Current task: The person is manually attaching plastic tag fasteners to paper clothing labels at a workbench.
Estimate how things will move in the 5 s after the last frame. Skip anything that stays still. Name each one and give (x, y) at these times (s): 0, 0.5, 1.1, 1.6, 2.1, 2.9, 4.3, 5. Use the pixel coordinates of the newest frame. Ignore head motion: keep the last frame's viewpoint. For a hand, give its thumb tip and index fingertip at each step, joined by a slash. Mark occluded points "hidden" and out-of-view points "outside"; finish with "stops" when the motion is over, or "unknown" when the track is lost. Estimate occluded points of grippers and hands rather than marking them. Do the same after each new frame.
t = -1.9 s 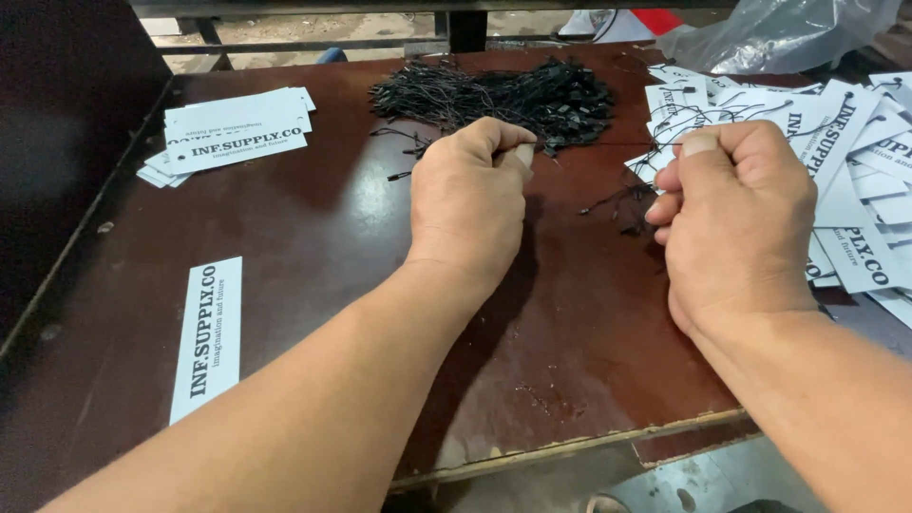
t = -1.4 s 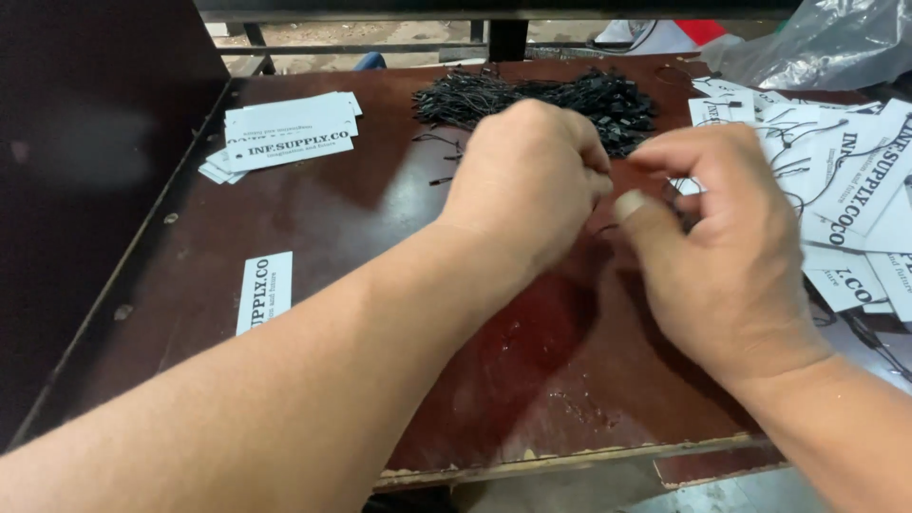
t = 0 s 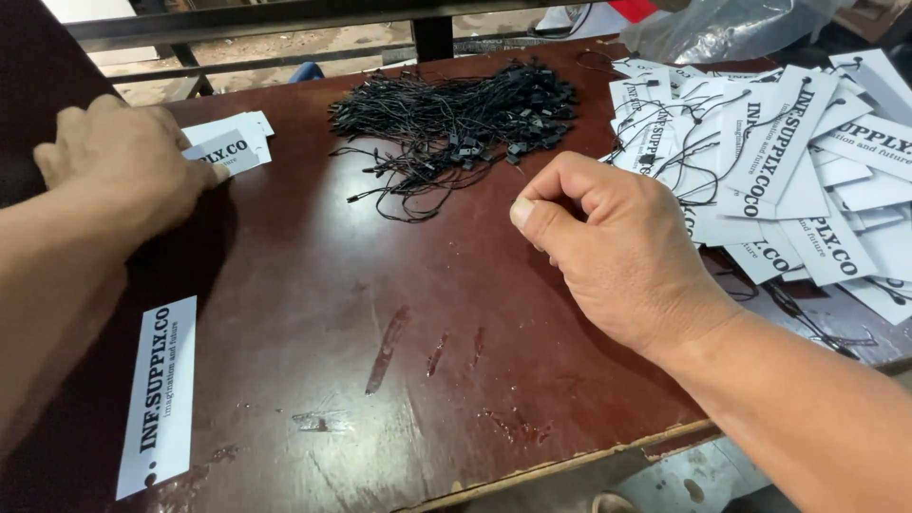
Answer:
white printed clothing label: (217, 154) (297, 145) (457, 146) (527, 131) (584, 125) (568, 99) (634, 69) (625, 82)
black string tag fastener: (522, 182) (521, 180) (523, 200) hidden hidden (491, 178) (499, 217) (497, 216)
left hand: (230, 167)/(180, 146) (307, 145)/(297, 116) (478, 166)/(457, 191) (481, 163)/(523, 197) (521, 195)/(514, 217) (435, 171)/(446, 177) (392, 221)/(393, 246) (387, 220)/(387, 237)
right hand: (523, 210)/(529, 236) (526, 211)/(530, 240) (536, 201)/(542, 230) (541, 209)/(535, 225) (532, 209)/(525, 235) (559, 184)/(573, 230) (643, 177)/(638, 160) (645, 169)/(636, 158)

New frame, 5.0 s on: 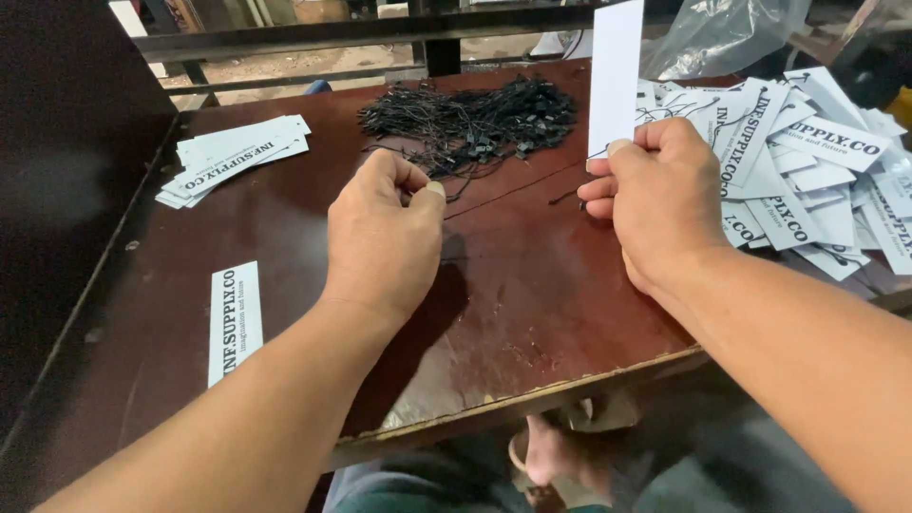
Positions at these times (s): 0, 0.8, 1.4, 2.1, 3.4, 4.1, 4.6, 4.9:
white printed clothing label: (614, 78) (596, 84) (594, 80) outside hidden hidden hidden hidden
black string tag fastener: hidden hidden hidden hidden hidden (584, 121) (579, 176) (558, 167)
left hand: (424, 192)/(424, 205) (419, 193)/(420, 207) (413, 192)/(418, 202) (412, 191)/(415, 198) (446, 207)/(448, 202) (454, 117)/(464, 126) (574, 199)/(566, 140) (503, 179)/(508, 192)
right hand: (632, 154)/(625, 145) (617, 157)/(613, 155) (615, 152)/(609, 150) (780, 76)/(814, 31) (587, 120)/(578, 124) (716, 138)/(719, 124) (612, 157)/(599, 148) (664, 144)/(663, 138)

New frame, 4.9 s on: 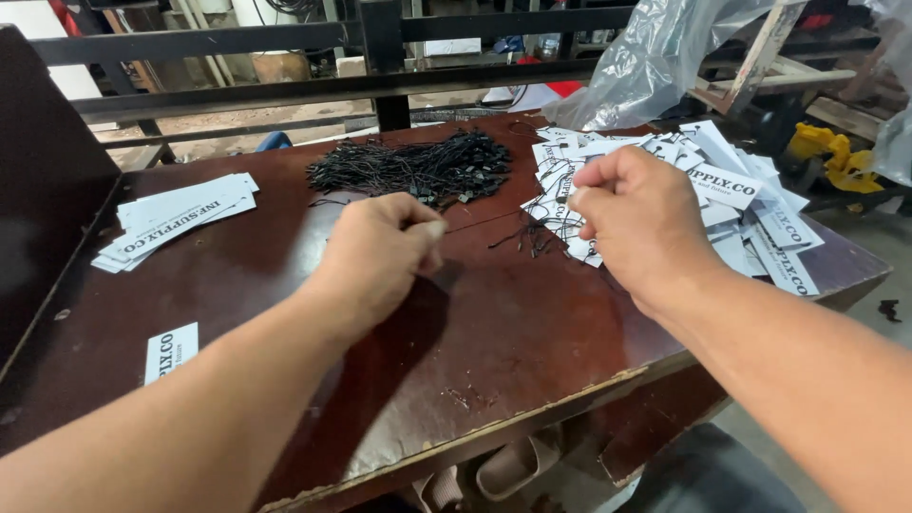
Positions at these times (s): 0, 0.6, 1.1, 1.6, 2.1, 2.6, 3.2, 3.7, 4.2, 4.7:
white printed clothing label: (182, 224) (182, 224) (182, 224) (182, 224) (182, 224) (182, 224) (182, 224) (187, 205) (383, 199) (423, 252)
black string tag fastener: (487, 219) (461, 228) (455, 242) (453, 254) (421, 253) (419, 271) (442, 284) (458, 272) (461, 268) (487, 280)
left hand: (439, 232)/(445, 243) (357, 246)/(372, 233) (359, 248)/(371, 237) (363, 250)/(380, 236) (410, 253)/(419, 195) (410, 263)/(413, 177) (278, 216)/(272, 182) (137, 228)/(126, 226) (343, 233)/(337, 220) (396, 235)/(402, 251)
right hand: (576, 197)/(575, 192) (569, 219)/(562, 211) (565, 228)/(549, 222) (562, 234)/(543, 231) (432, 259)/(420, 252) (423, 282)/(412, 285) (441, 249)/(443, 269) (458, 228)/(460, 247) (472, 219)/(472, 231) (479, 218)/(479, 229)

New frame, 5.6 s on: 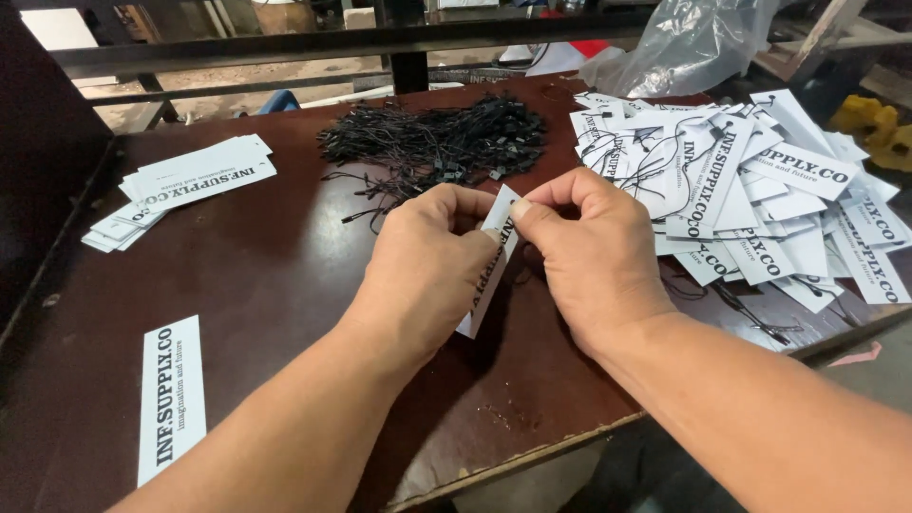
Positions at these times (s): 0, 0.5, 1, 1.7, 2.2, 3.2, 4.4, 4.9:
white printed clothing label: (492, 261) (481, 267) (509, 273) (542, 274) (534, 267) (646, 174) hidden hidden
black string tag fastener: (522, 271) hidden hidden hidden (460, 197) (571, 176) hidden hidden
left hand: (483, 243)/(508, 222) (489, 261)/(518, 211) (502, 208)/(507, 220) (493, 203)/(490, 228) (402, 192)/(398, 196) (497, 246)/(492, 258) (481, 239)/(480, 252) (485, 245)/(479, 260)
right hand: (517, 208)/(525, 218) (513, 211)/(521, 222) (511, 211)/(511, 227) (517, 193)/(562, 248) (533, 210)/(526, 235) (651, 110)/(655, 119) (508, 175)/(504, 183) (498, 166)/(512, 177)

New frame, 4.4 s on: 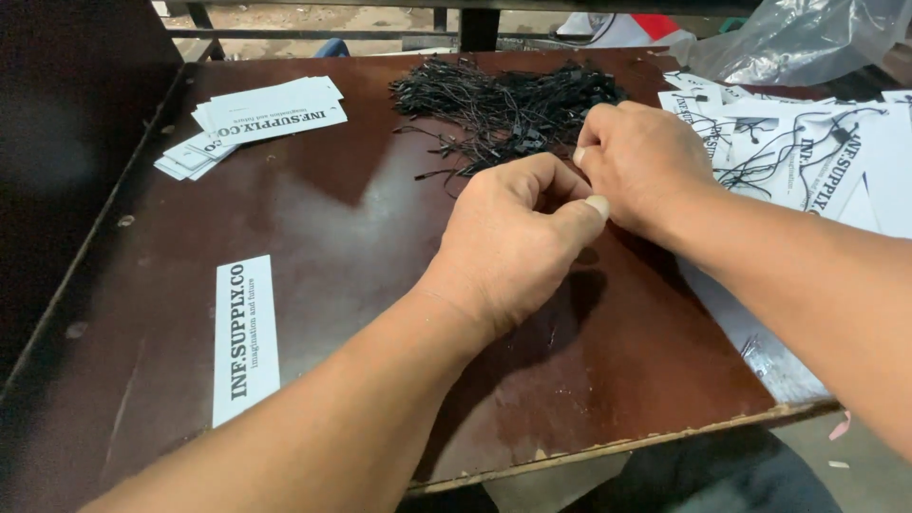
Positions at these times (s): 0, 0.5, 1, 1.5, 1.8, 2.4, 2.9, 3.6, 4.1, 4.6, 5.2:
white printed clothing label: (278, 117) (278, 117) (278, 117) (278, 117) (278, 117) (278, 117) (278, 117) (278, 117) (300, 107) (259, 86) (457, 141)
black string tag fastener: hidden hidden hidden (602, 145) (622, 149) (704, 112) (639, 161) (586, 224) (615, 285) (614, 287) (611, 272)
left hand: (589, 213)/(584, 228) (592, 221)/(583, 236) (590, 222)/(581, 239) (579, 181)/(577, 134) (595, 162)/(597, 172) (558, 110)/(566, 119) (572, 160)/(588, 162) (576, 211)/(594, 186) (280, 123)/(239, 95) (247, 74)/(230, 91) (426, 145)/(434, 134)
right hand: (596, 151)/(587, 159) (586, 140)/(596, 154) (628, 124)/(605, 120) (639, 138)/(624, 132) (660, 144)/(645, 141) (841, 137)/(840, 113) (714, 176)/(680, 176) (582, 234)/(585, 247) (600, 220)/(607, 243) (600, 221)/(605, 244) (620, 213)/(620, 231)

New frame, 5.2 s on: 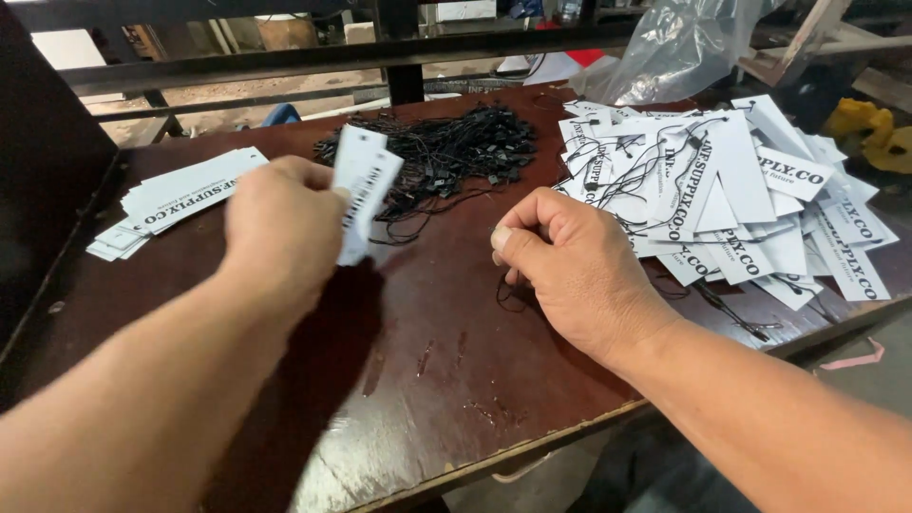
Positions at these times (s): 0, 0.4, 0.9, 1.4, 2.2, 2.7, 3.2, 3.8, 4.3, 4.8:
white printed clothing label: (368, 192) (190, 164) (483, 249) (490, 246) (534, 287) (505, 285) (509, 272) (477, 305) (560, 211) (625, 187)
white printed clothing label: (351, 160) (197, 207) (183, 205) stops
black string tag fastener: (503, 292) (503, 291) (521, 284) (521, 289) hidden hidden (464, 206) (427, 236) (476, 176) (497, 201)
left hand: (337, 201)/(345, 190) (174, 169)/(132, 185) (465, 274)/(492, 235) (485, 276)/(518, 231) (502, 221)/(504, 229) (484, 217)/(494, 228) (434, 200)/(441, 204) (381, 199)/(378, 201) (401, 201)/(402, 221) (435, 224)/(438, 241)
right hand: (503, 239)/(503, 256) (499, 238)/(503, 256) (519, 220)/(514, 235) (509, 222)/(507, 240) (516, 231)/(504, 248) (513, 223)/(499, 249) (521, 233)/(506, 239) (467, 289)/(464, 258) (567, 178)/(571, 180) (622, 141)/(626, 132)

